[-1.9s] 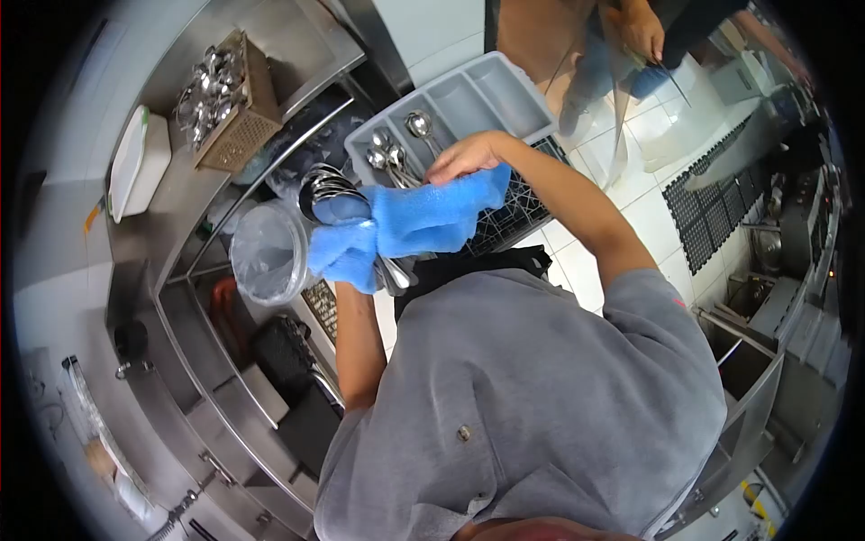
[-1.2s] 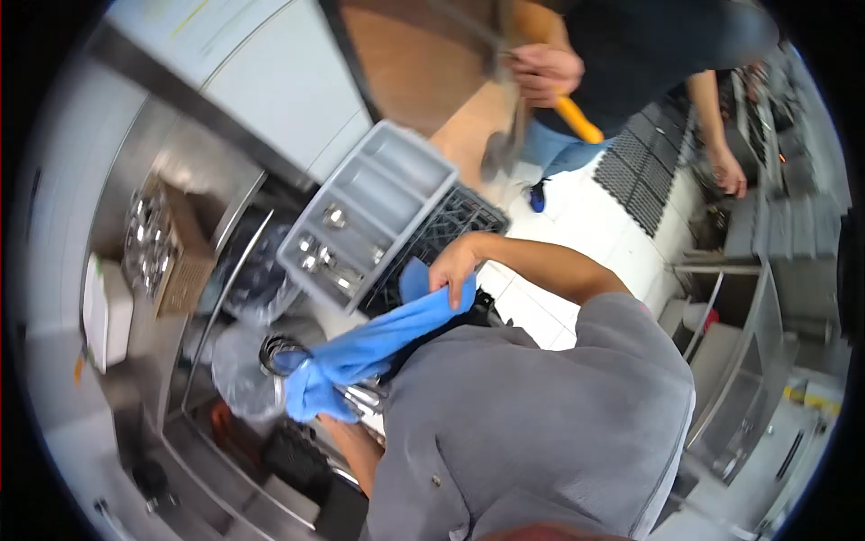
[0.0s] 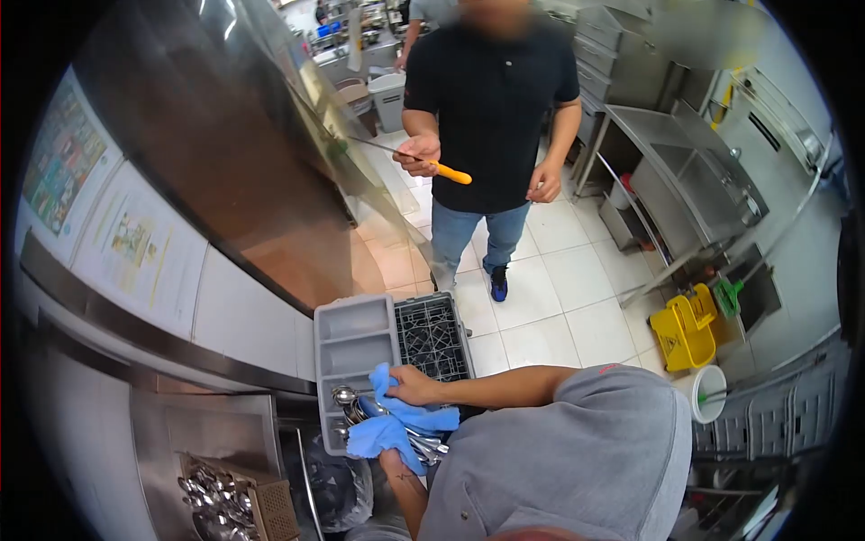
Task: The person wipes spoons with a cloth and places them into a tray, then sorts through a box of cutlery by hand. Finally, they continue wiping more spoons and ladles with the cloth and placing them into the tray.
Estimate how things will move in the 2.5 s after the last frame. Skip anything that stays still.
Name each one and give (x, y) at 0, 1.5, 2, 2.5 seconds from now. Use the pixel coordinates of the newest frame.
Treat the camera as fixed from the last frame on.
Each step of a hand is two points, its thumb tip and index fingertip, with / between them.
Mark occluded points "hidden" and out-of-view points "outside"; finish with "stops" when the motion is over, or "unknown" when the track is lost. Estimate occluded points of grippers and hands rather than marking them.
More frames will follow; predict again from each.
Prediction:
blue cloth: (395, 419) (397, 422) (397, 416) (342, 287)
bunch of metal spoons: (378, 419) (416, 440) (391, 426) (338, 327)
left hand: (380, 449)/(382, 443) (383, 442)/(388, 433) (385, 440)/(390, 429) (334, 354)/(348, 338)
right hand: (383, 395)/(379, 388) (383, 402)/(379, 396) (381, 388)/(373, 374) (322, 212)/(323, 228)

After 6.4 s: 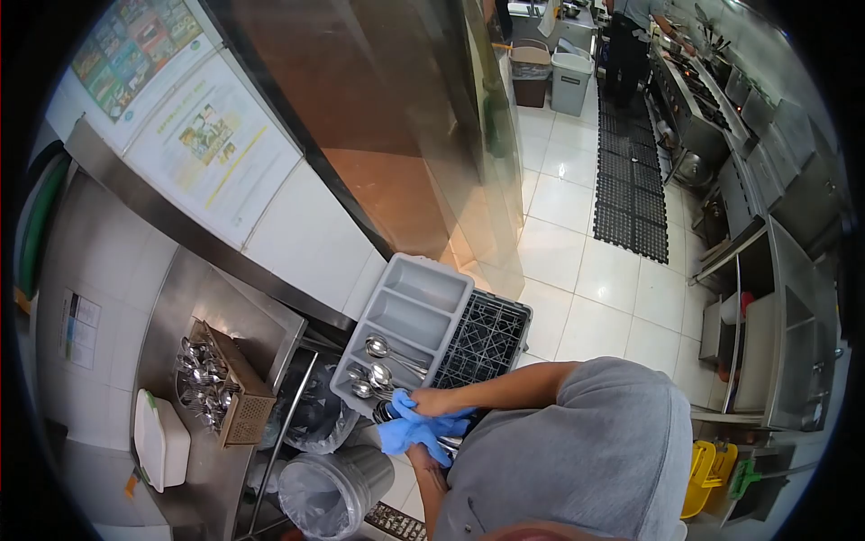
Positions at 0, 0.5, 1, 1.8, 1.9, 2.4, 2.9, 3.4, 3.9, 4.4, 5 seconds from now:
blue cloth: (419, 426) (422, 418) (431, 426) (416, 434) (416, 433) (413, 432) (408, 439) (405, 438) (406, 432) (413, 444) (405, 428)
bunch of metal spoons: hidden hidden (397, 430) (395, 425) (395, 423) (394, 431) (384, 431) (383, 434) (387, 430) (386, 438) (382, 442)
metal spoon: hidden hidden hidden hidden hidden hidden hidden hidden (395, 418) (364, 401) (364, 401)
right hand: (409, 414)/(407, 414) (412, 384)/(409, 386) (425, 397)/(422, 401) (401, 408)/(395, 405) (407, 404)/(402, 402) (390, 395)/(388, 400) (393, 410)/(396, 413) (382, 423)/(383, 414) (376, 394)/(372, 394) (395, 424)/(399, 425) (380, 366)/(381, 380)

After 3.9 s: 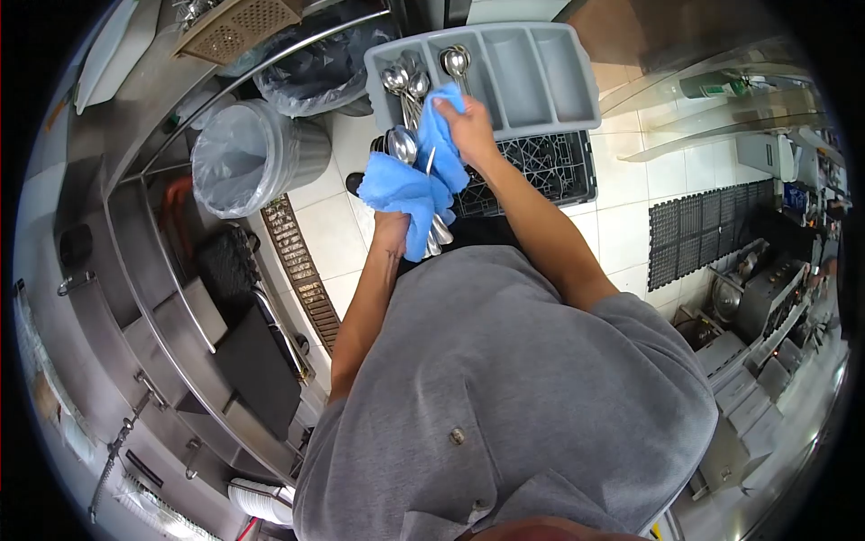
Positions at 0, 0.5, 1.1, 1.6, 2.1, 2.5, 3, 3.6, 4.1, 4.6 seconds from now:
blue cloth: (419, 176) (405, 190) (424, 172) (436, 160) (435, 170) (452, 189) (440, 175) (443, 173) (423, 167) (436, 164)
bunch of metal spoons: (400, 154) (385, 159) (378, 160) (352, 164) (320, 169) (291, 176) (394, 152) (396, 157) (392, 154) (423, 151)
metal spoon: (432, 156) (424, 107) (424, 107) hidden hidden hidden hidden hidden hidden hidden
left hand: (416, 188)/(414, 177) (400, 188)/(404, 180) (384, 196)/(391, 186) unknown
right hand: (433, 108)/(428, 104) (409, 153)/(409, 156) (481, 92)/(459, 103) (476, 139)/(455, 139) (509, 133)/(487, 126) (560, 147)/(538, 134) (462, 141)/(455, 123) (431, 139)/(437, 137) (420, 126)/(425, 112) (425, 126)/(430, 114)

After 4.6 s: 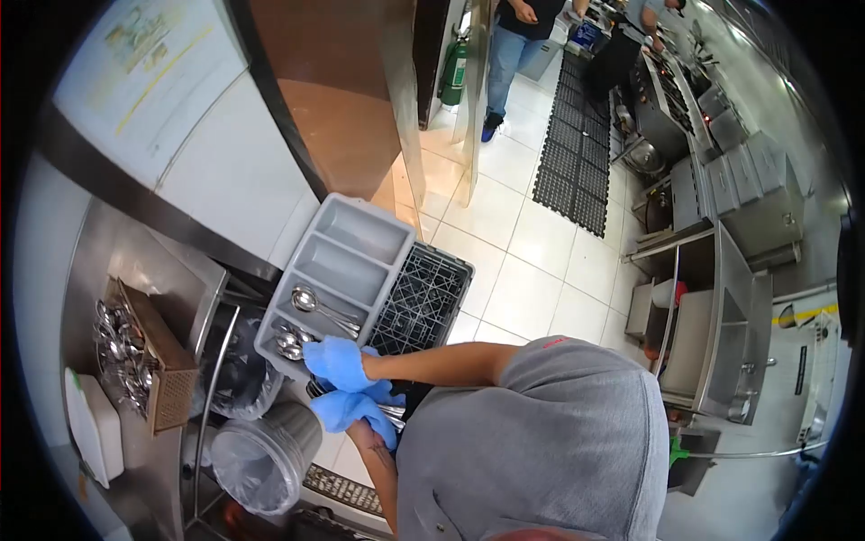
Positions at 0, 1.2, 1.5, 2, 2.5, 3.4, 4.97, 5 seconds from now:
blue cloth: (347, 390) (348, 402) (346, 392) (343, 393) (359, 407) (352, 392) (344, 384) (346, 383)
left hand: (351, 395)/(354, 385) (345, 412)/(345, 404) (345, 421)/(345, 412) (351, 412)/(348, 403) (356, 414)/(351, 407) (353, 412)/(350, 406) (356, 405)/(351, 397) (357, 405)/(351, 397)
right hand: (319, 375)/(314, 365) (335, 393)/(338, 385) (316, 359)/(319, 353) (326, 387)/(325, 380) (343, 394)/(345, 386) (334, 371)/(331, 363) (323, 365)/(319, 352) (322, 370)/(319, 355)

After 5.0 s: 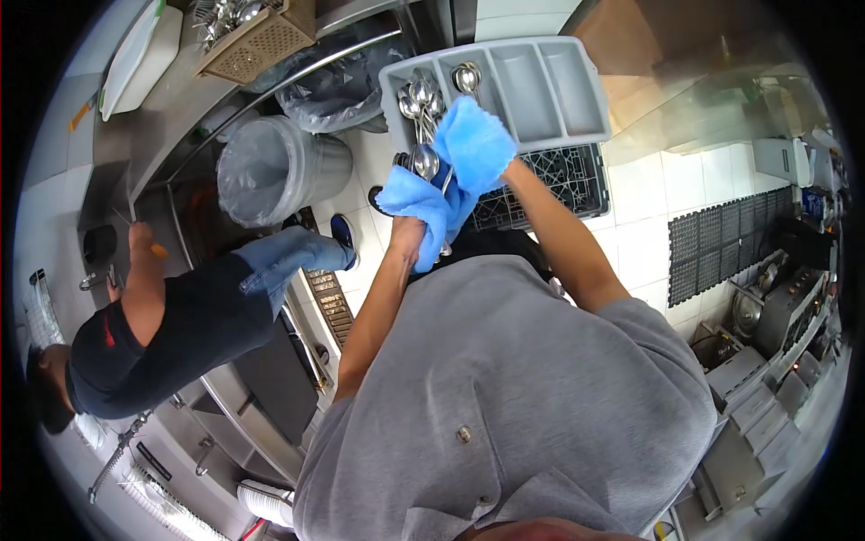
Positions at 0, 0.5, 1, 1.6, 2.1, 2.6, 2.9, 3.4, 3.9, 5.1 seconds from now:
blue cloth: (449, 173) (456, 182) (453, 172) (438, 191) (435, 193) (445, 188) (448, 187) (442, 188) (425, 190) (469, 175)
bunch of metal spoons: (420, 166) (438, 157) (428, 150) (409, 159) (407, 164) (425, 161) (420, 159) (408, 170) (400, 165) (392, 160)
round metal soup spoon: (450, 169) (499, 105) (499, 105) hidden hidden hidden hidden hidden hidden hidden
metal spoon: hidden hidden hidden hidden hidden hidden hidden (444, 165) (427, 110) hidden
left hand: (430, 200)/(432, 188) (441, 191)/(448, 179) (442, 183)/(447, 175) (428, 195)/(433, 184) (418, 198)/(424, 190) (436, 197)/(438, 188) (434, 196)/(435, 186) (426, 203)/(427, 194) (419, 197)/(422, 188) (381, 203)/(388, 192)
right hand: (448, 141)/(460, 128) (460, 156)/(464, 154) (464, 134)/(463, 135) (434, 167)/(438, 164) (427, 163)/(427, 153) (447, 152)/(454, 145) (464, 148)/(475, 143) (455, 150)/(460, 152) (430, 129)/(433, 128) (494, 145)/(493, 137)

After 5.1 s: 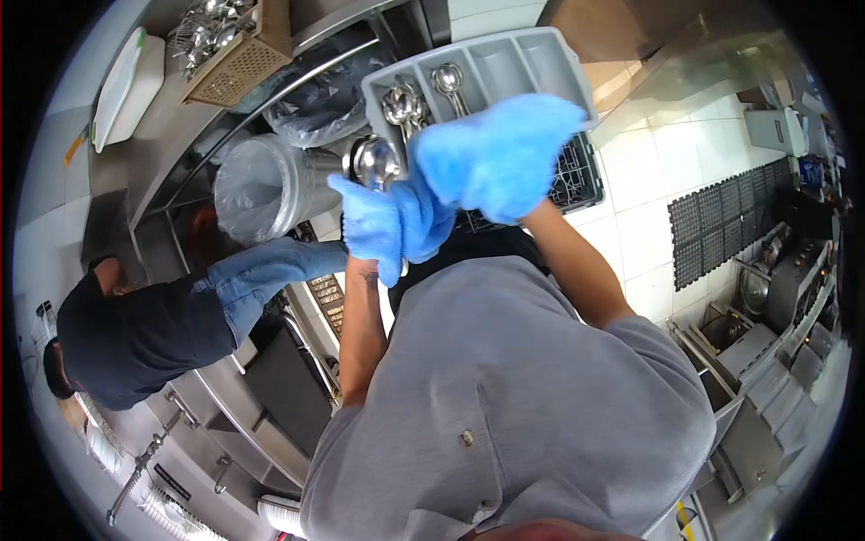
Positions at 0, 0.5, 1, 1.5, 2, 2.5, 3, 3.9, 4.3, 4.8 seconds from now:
blue cloth: (453, 176) (442, 189) (450, 191) (447, 190) (440, 194) (448, 190) (420, 206) (427, 192) stops
bunch of metal spoons: (377, 168) (412, 158) (420, 170) (413, 164) (411, 167) (414, 162) (383, 171) (395, 178) (391, 176) (409, 170)
metal spoon: hidden hidden hidden hidden hidden (454, 178) (415, 136) hidden hidden hidden
metal spoon: hidden hidden hidden hidden hidden hidden hidden (423, 177) (417, 109) hidden
left hand: (370, 212)/(376, 200) (427, 213)/(422, 195) (430, 211)/(435, 202) (440, 210)/(440, 197) (443, 204)/(442, 191) (437, 212)/(434, 199) (411, 206)/(407, 196) (414, 212)/(413, 202) (406, 212)/(403, 202) (423, 208)/(420, 194)
right hand: (474, 144)/(474, 136) (441, 158)/(447, 152) (444, 156)/(440, 140) (446, 166)/(445, 152) (433, 150)/(438, 140) (453, 143)/(460, 136) (425, 168)/(432, 169) (453, 131)/(439, 127) (435, 120)/(424, 121) (434, 158)/(430, 147)

